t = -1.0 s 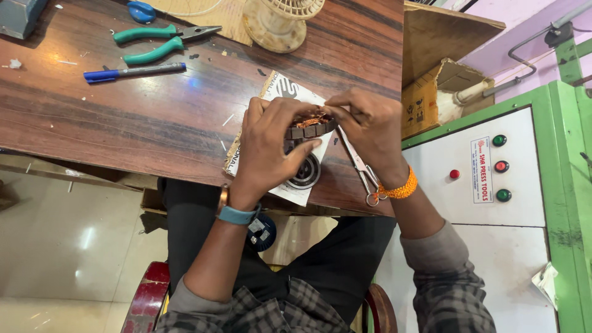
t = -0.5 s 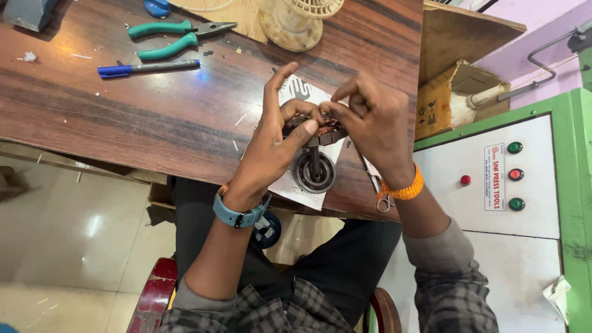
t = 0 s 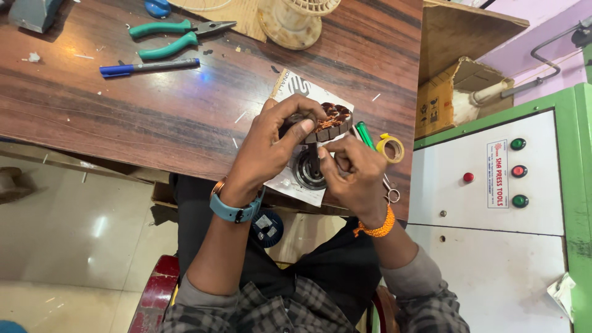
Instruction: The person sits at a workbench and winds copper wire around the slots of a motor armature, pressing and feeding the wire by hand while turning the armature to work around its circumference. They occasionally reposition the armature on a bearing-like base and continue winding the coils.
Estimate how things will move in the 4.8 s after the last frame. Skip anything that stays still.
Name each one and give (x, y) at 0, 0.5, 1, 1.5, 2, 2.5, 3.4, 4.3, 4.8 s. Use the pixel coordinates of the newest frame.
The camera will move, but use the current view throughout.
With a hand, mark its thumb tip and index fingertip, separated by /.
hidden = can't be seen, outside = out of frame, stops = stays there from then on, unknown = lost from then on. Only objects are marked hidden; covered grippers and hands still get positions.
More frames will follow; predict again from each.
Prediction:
left hand: (313, 125)/(320, 118) (336, 150)/(338, 104) (338, 144)/(334, 118) (336, 145)/(333, 119) (339, 147)/(331, 116) (333, 141)/(329, 118) (321, 128)/(324, 103) (341, 143)/(336, 116) (346, 151)/(329, 99)
right hand: (321, 149)/(328, 152) (334, 170)/(335, 167) (362, 126)/(367, 123) (353, 118)/(360, 114) (353, 154)/(360, 150) (357, 119)/(367, 121) (328, 135)/(337, 135) (367, 130)/(372, 130) (346, 107)/(352, 105)

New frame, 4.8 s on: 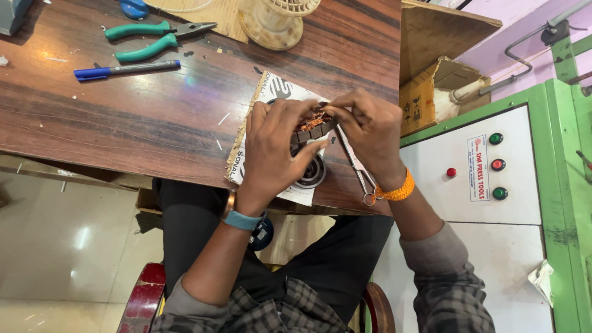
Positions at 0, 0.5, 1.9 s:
left hand: (330, 148)/(311, 96) (302, 125)/(281, 70) (324, 141)/(319, 114)
right hand: (328, 104)/(335, 102) (313, 112)/(320, 107) (349, 117)/(352, 116)

